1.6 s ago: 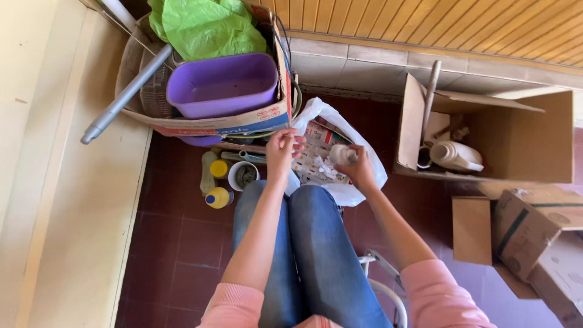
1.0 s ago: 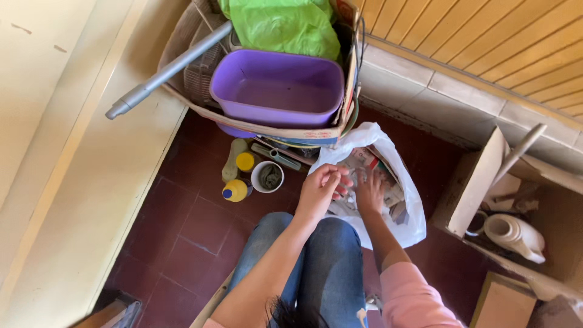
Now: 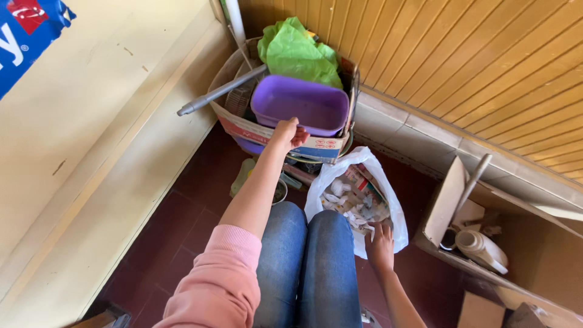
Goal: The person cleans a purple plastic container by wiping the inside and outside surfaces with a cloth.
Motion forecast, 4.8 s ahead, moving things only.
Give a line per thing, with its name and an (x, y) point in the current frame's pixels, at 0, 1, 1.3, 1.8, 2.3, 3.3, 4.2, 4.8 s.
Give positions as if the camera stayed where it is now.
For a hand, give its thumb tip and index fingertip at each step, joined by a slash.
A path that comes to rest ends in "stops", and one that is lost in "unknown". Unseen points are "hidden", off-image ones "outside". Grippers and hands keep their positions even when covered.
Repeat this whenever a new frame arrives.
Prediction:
purple plastic container: (301, 106) (395, 129) (419, 163) (433, 188) (428, 203) (427, 204) (429, 197) (415, 192)
left hand: (298, 118)/(306, 130) (364, 155)/(361, 170) (382, 171)/(372, 181) (382, 188)/(375, 188) (368, 171)/(378, 152) (439, 196)/(424, 164) (376, 155)/(370, 149) (368, 162)/(361, 152)
right hand: (368, 233)/(369, 224) (462, 174)/(456, 173) (470, 179)/(453, 175) (466, 186)/(453, 198) (455, 227)/(450, 237) (446, 229)/(443, 240) (465, 234)/(464, 239) (449, 228)/(451, 219)

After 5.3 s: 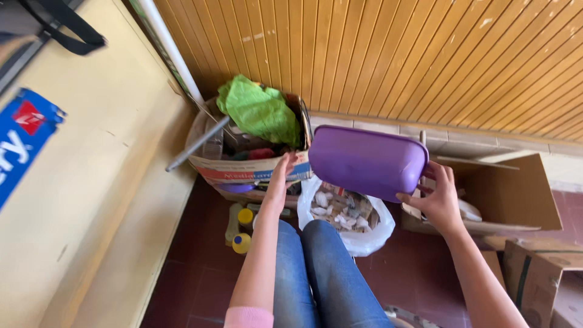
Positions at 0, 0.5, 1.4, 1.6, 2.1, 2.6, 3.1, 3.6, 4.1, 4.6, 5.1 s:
purple plastic container: (368, 163) (384, 151) (367, 145) (354, 141) (356, 148) (362, 154) (339, 143) (308, 147) (217, 182) (163, 226) (147, 247)
left hand: (289, 152)/(291, 153) (336, 168)/(340, 185) (350, 168)/(347, 166) (343, 168)/(332, 166) (341, 177)/(336, 166) (350, 182)/(343, 177) (327, 174)/(321, 168) (295, 181)/(296, 170) (208, 216)/(215, 210) (160, 264)/(165, 264) (143, 288)/(150, 283)
right hand: (396, 198)/(425, 163) (415, 189)/(426, 173) (412, 188)/(425, 170) (416, 181)/(442, 160) (405, 186)/(392, 174) (414, 187)/(397, 181) (422, 192)/(393, 182) (416, 194)/(388, 189) (353, 163)/(334, 161) (318, 167)/(303, 167) (308, 169)/(293, 168)

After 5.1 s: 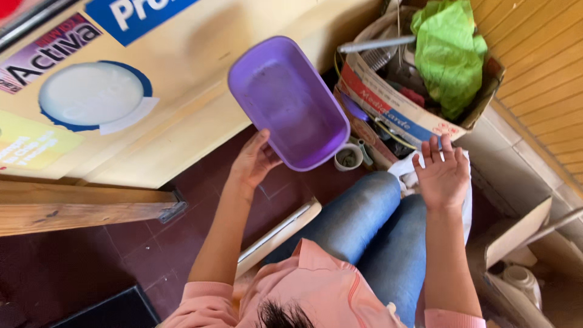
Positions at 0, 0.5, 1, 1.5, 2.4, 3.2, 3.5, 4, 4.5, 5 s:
purple plastic container: (288, 103) (293, 115) (292, 117) (276, 114) (340, 97) (419, 115) (467, 173) (534, 265) (534, 297) (523, 197)
left hand: (268, 131)/(270, 131) (274, 134)/(275, 135) (274, 136)/(275, 135) (255, 141)/(257, 135) (308, 121)/(315, 115) (393, 136)/(393, 120) (454, 175)/(443, 149) (485, 251)/(476, 244) (491, 271)/(485, 265) (479, 193)/(465, 186)
right hand: (460, 149)/(445, 137) (453, 152)/(441, 141) (470, 168)/(459, 157) (456, 140)/(446, 133) (563, 241)/(555, 223) outside outside outside outside outside

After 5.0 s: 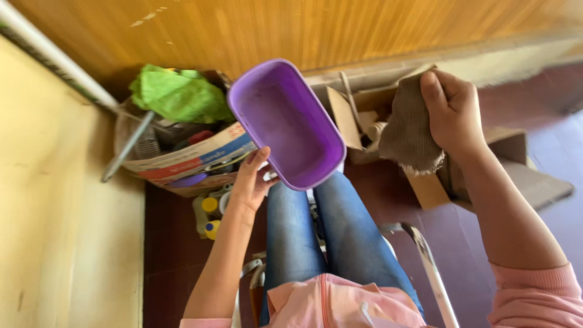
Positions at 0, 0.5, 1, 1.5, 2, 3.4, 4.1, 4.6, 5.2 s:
purple plastic container: (286, 124) (267, 122) (260, 113) (255, 89) (294, 96) (288, 102) (287, 113) (280, 102) (275, 100)
brown cleaning cloth: (412, 126) (351, 70) (352, 81) (297, 94) (309, 116) (271, 90) (271, 90) (262, 84) (273, 100)
left hand: (268, 149)/(268, 151) (246, 144)/(248, 145) (233, 137)/(234, 133) (232, 118)/(213, 103) (265, 115)/(249, 96) (257, 121)/(242, 102) (255, 128)/(238, 109) (256, 121)/(233, 97) (255, 124)/(231, 98)
right hand: (427, 75)/(444, 104) (378, 7)/(367, 10) (372, 45)/(361, 52) (308, 71)/(305, 74) (251, 81)/(242, 74) (278, 60)/(281, 47) (245, 79)/(236, 64) (267, 82)/(258, 70) (263, 87)/(237, 84)

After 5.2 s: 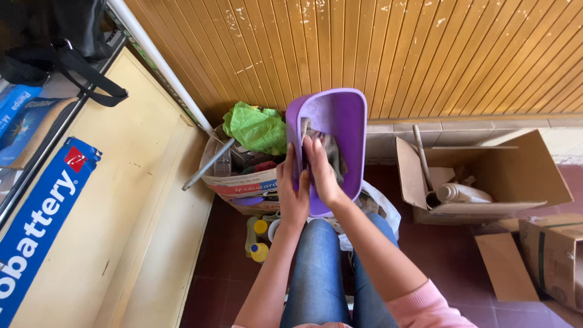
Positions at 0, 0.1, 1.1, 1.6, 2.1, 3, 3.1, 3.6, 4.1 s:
purple plastic container: (328, 150) (327, 150) (321, 157) (311, 160) (311, 159) (317, 167) (319, 165) (320, 167) (330, 168)
brown cleaning cloth: (326, 150) (325, 148) (321, 140) (314, 137) (316, 152) (321, 150) (324, 149) (322, 140) (335, 138)
left hand: (305, 169)/(290, 143) (307, 169)/(291, 143) (305, 178)/(288, 152) (298, 187)/(278, 160) (296, 185)/(277, 159) (295, 186)/(277, 160) (298, 188)/(281, 159) (304, 199)/(285, 164) (309, 200)/(293, 162)
right hand: (318, 138)/(299, 131) (321, 132)/(300, 125) (332, 128)/(321, 113) (309, 137)/(306, 114) (297, 164)/(284, 145) (297, 164)/(289, 154) (298, 162)/(289, 148) (318, 158)/(322, 144) (314, 143)/(311, 124)

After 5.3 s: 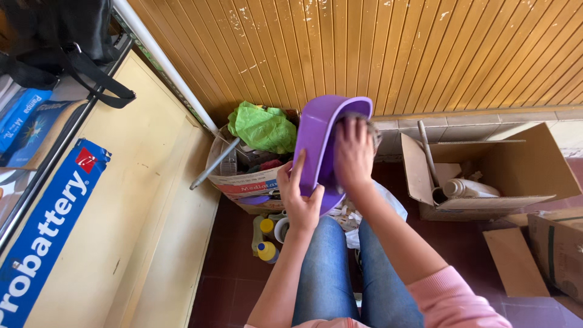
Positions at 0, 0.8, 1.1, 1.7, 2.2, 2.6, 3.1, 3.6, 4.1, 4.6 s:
purple plastic container: (330, 155) (333, 159) (334, 154) (338, 135) (349, 127) (345, 125) (349, 124) (352, 135) (352, 136) (358, 136)
brown cleaning cloth: (360, 134) (366, 126) (373, 131) (374, 106) (363, 109) (364, 135) (366, 133) (375, 131) (374, 121) (381, 126)
left hand: (318, 185)/(300, 152) (322, 188)/(311, 152) (324, 186)/(314, 150) (319, 165)/(305, 131) (324, 157)/(308, 123) (316, 154)/(299, 118) (319, 152)/(303, 122) (322, 161)/(308, 131) (326, 168)/(312, 138) (330, 166)/(315, 135)
right hand: (341, 138)/(339, 123) (342, 131)/(338, 119) (345, 137)/(343, 128) (342, 109)/(339, 98) (338, 113)/(337, 106) (323, 145)/(320, 145) (326, 143)/(311, 134) (326, 130)/(318, 114) (333, 105)/(323, 86) (327, 115)/(324, 97)

